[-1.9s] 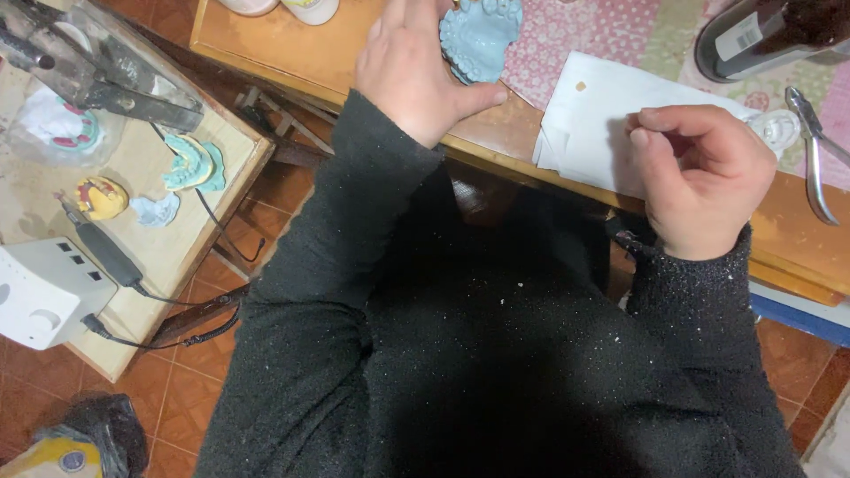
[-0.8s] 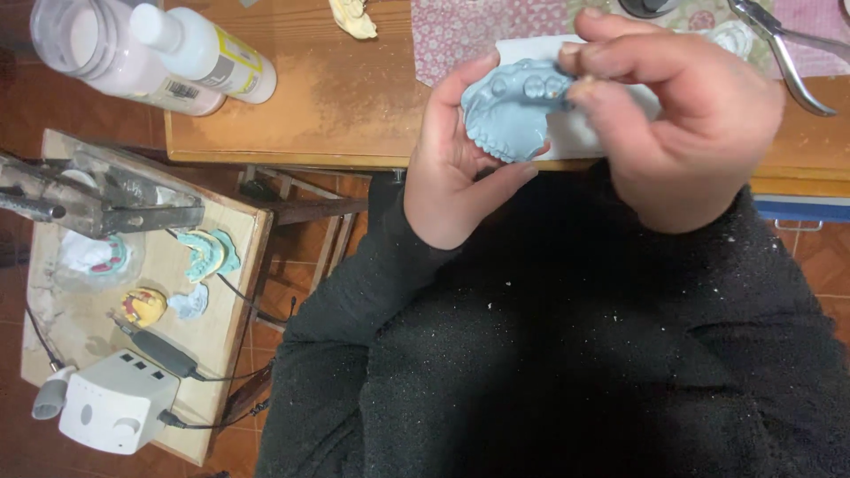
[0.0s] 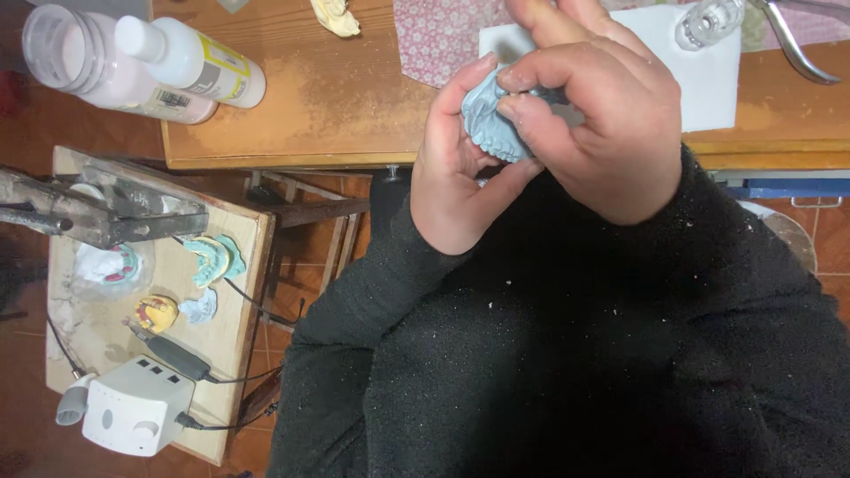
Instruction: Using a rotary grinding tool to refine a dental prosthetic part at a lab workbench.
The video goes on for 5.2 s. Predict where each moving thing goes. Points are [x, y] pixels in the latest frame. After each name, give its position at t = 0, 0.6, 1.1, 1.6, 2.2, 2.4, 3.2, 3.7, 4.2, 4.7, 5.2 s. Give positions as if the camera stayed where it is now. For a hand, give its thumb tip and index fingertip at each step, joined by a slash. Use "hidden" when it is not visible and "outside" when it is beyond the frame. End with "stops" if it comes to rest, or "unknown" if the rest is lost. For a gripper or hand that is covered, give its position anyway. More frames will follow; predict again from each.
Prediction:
blue dental cast: [495, 116] [503, 116] [500, 120] [501, 122] [495, 126] [499, 125] [498, 125] [500, 123] [430, 67] [408, 31] [375, 15]
small artificial tooth: [534, 79] [512, 85] [517, 93] [517, 95] [512, 96] [517, 96] [517, 95] [520, 91] [554, 79] [587, 67] [619, 56]
left hand: [531, 166]/[480, 70] [532, 172]/[483, 74] [532, 171]/[486, 75] [535, 175]/[486, 78] [530, 176]/[482, 75] [532, 175]/[485, 81] [532, 173]/[487, 73] [533, 172]/[487, 70] [449, 122]/[386, 20] [403, 80]/outside [391, 96]/outside
right hand: [520, 94]/[530, 72] [516, 104]/[531, 69] [519, 101]/[527, 84] [520, 102]/[526, 85] [517, 106]/[516, 87] [521, 102]/[520, 83] [522, 105]/[516, 87] [522, 103]/[516, 84] [677, 36]/[660, 23] [638, 47]/[652, 33] [626, 69]/[679, 31]

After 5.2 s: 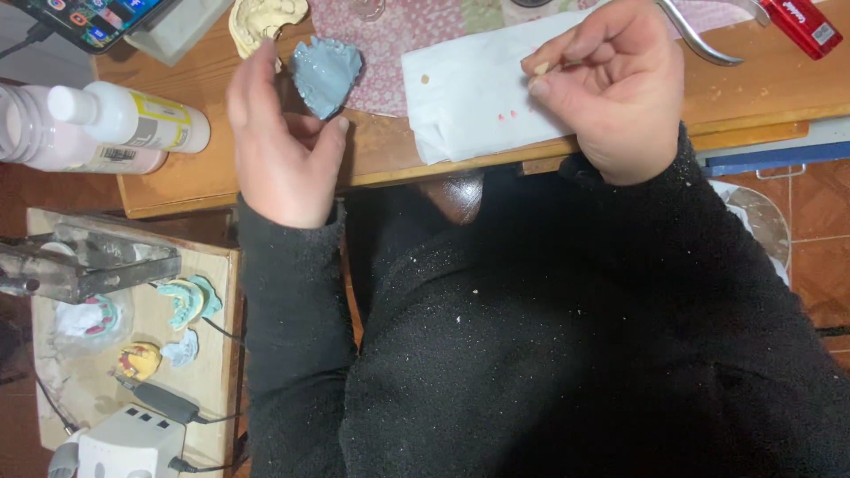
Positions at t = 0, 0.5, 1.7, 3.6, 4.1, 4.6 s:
small artificial tooth: [541, 69] hidden [485, 141] [384, 45] stops
left hand: [339, 128]/[266, 42] [456, 174]/[473, 150] [446, 170]/[437, 145] [424, 103]/[422, 72] [434, 106]/[432, 78] [562, 73]/[570, 7]
right hand: [543, 82]/[581, 44] [493, 156]/[519, 130] [468, 134]/[496, 99] unknown

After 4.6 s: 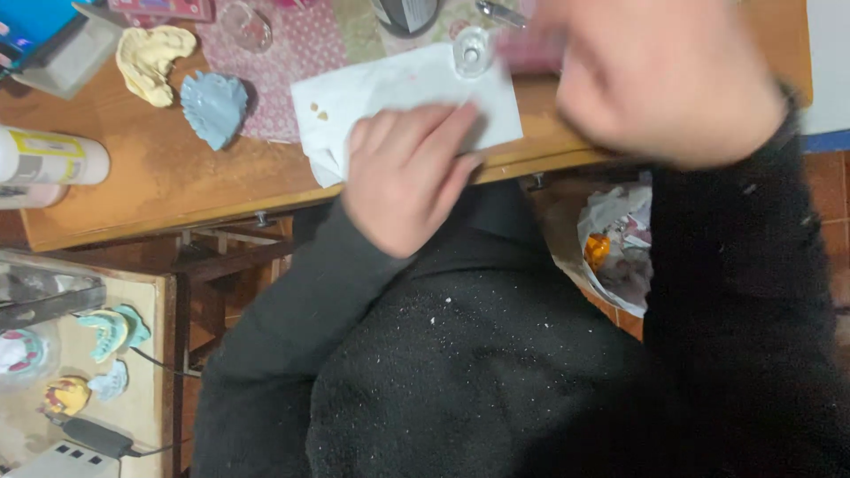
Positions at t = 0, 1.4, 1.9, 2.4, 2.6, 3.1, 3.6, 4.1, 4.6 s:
pink case of denture teeth: hidden [533, 116] [522, 121] [523, 128] [523, 129] [515, 134] [518, 130] [521, 120] [524, 111]
left hand: [469, 162]/[467, 113] [517, 141]/[519, 71] [517, 144]/[516, 77] [519, 149]/[515, 78] [518, 150]/[515, 81] [523, 148]/[514, 74] [520, 149]/[510, 74] [495, 127]/[507, 106] [510, 144]/[493, 79]

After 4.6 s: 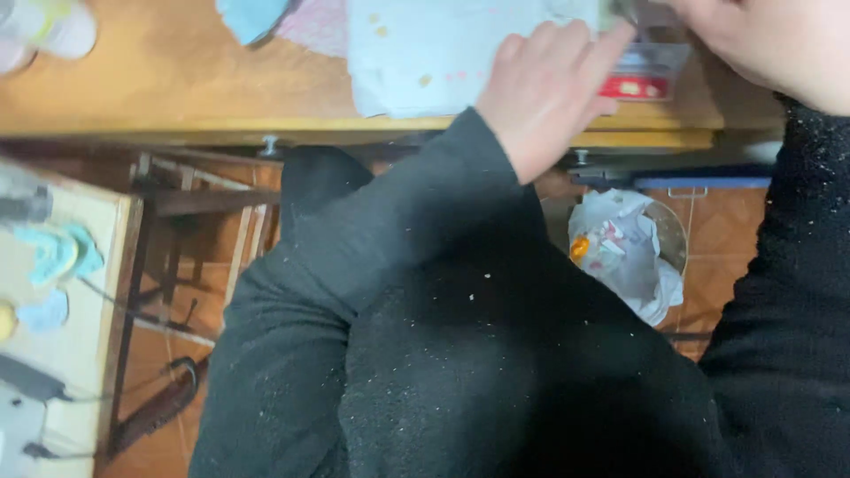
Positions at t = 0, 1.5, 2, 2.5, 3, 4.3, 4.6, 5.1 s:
pink case of denture teeth: [640, 74] [658, 53] hidden hidden hidden hidden hidden hidden
small artificial tooth: [425, 80] [425, 80] [425, 80] [431, 40] hidden hidden hidden hidden
gray rotary grinder handpiece: [24, 377] [24, 377] [24, 377] [24, 377] [24, 377] [24, 377] [24, 377] [15, 446]
left hand: [606, 110]/[623, 30] [627, 98]/[651, 59] [481, 159]/[484, 130] [429, 35]/[425, 13] [388, 33]/[380, 28] [86, 455]/[67, 459] [59, 455]/[56, 461] [48, 430]/[56, 433]

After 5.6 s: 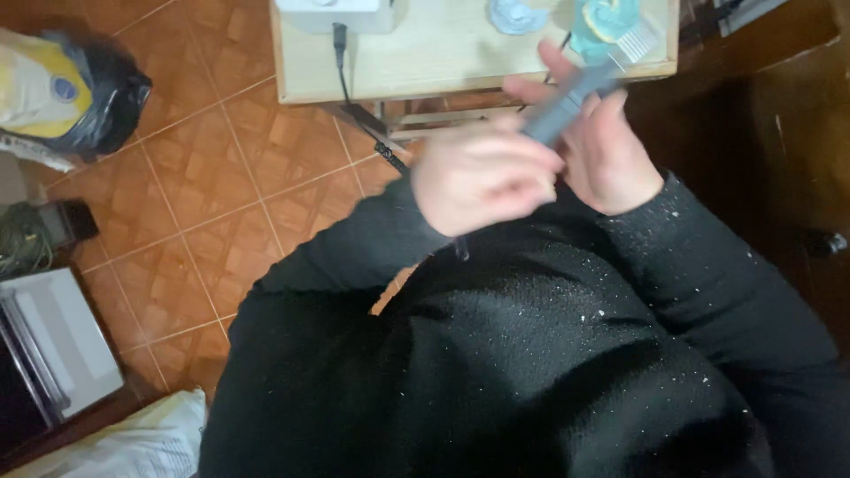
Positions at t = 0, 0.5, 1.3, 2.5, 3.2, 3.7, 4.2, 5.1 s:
small artificial tooth: hidden hidden hidden [620, 176] [636, 212] [642, 213] [641, 214] [629, 210]
gray rotary grinder handpiece: [571, 101] [675, 145] [660, 189] [626, 188] [614, 211] stops
left hand: [544, 190]/[543, 178] [393, 32]/[391, 32] [446, 45]/[438, 32] [596, 192]/[608, 174] [617, 212]/[634, 199] [622, 212]/[637, 201] [620, 215]/[633, 207] [614, 212]/[618, 201]
right hand: [598, 106]/[530, 62] [743, 104]/[685, 98] [708, 149]/[657, 200] [614, 177]/[607, 189] [591, 228]/[614, 214] [602, 223]/[610, 214] [598, 218]/[613, 215] [587, 219]/[620, 214]

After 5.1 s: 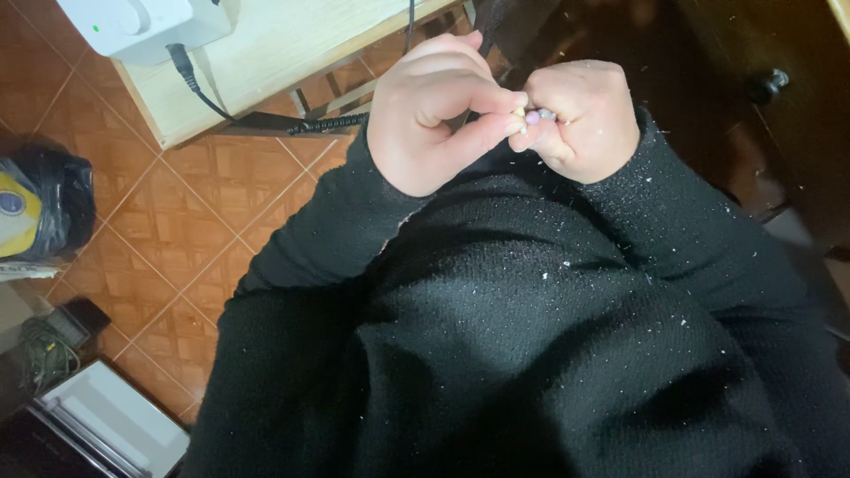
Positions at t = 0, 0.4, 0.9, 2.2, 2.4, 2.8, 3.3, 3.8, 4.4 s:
gray rotary grinder handpiece: [546, 114] [542, 115] [545, 115] [547, 116] [546, 116] [543, 116] [544, 118] [543, 119] [590, 94]
right hand: [501, 137]/[545, 119] [508, 134]/[515, 130] [507, 130]/[531, 128] [500, 142]/[551, 123] [497, 140]/[554, 122] [498, 140]/[548, 116] [502, 141]/[524, 133] [503, 139]/[524, 135] [536, 96]/[541, 112]

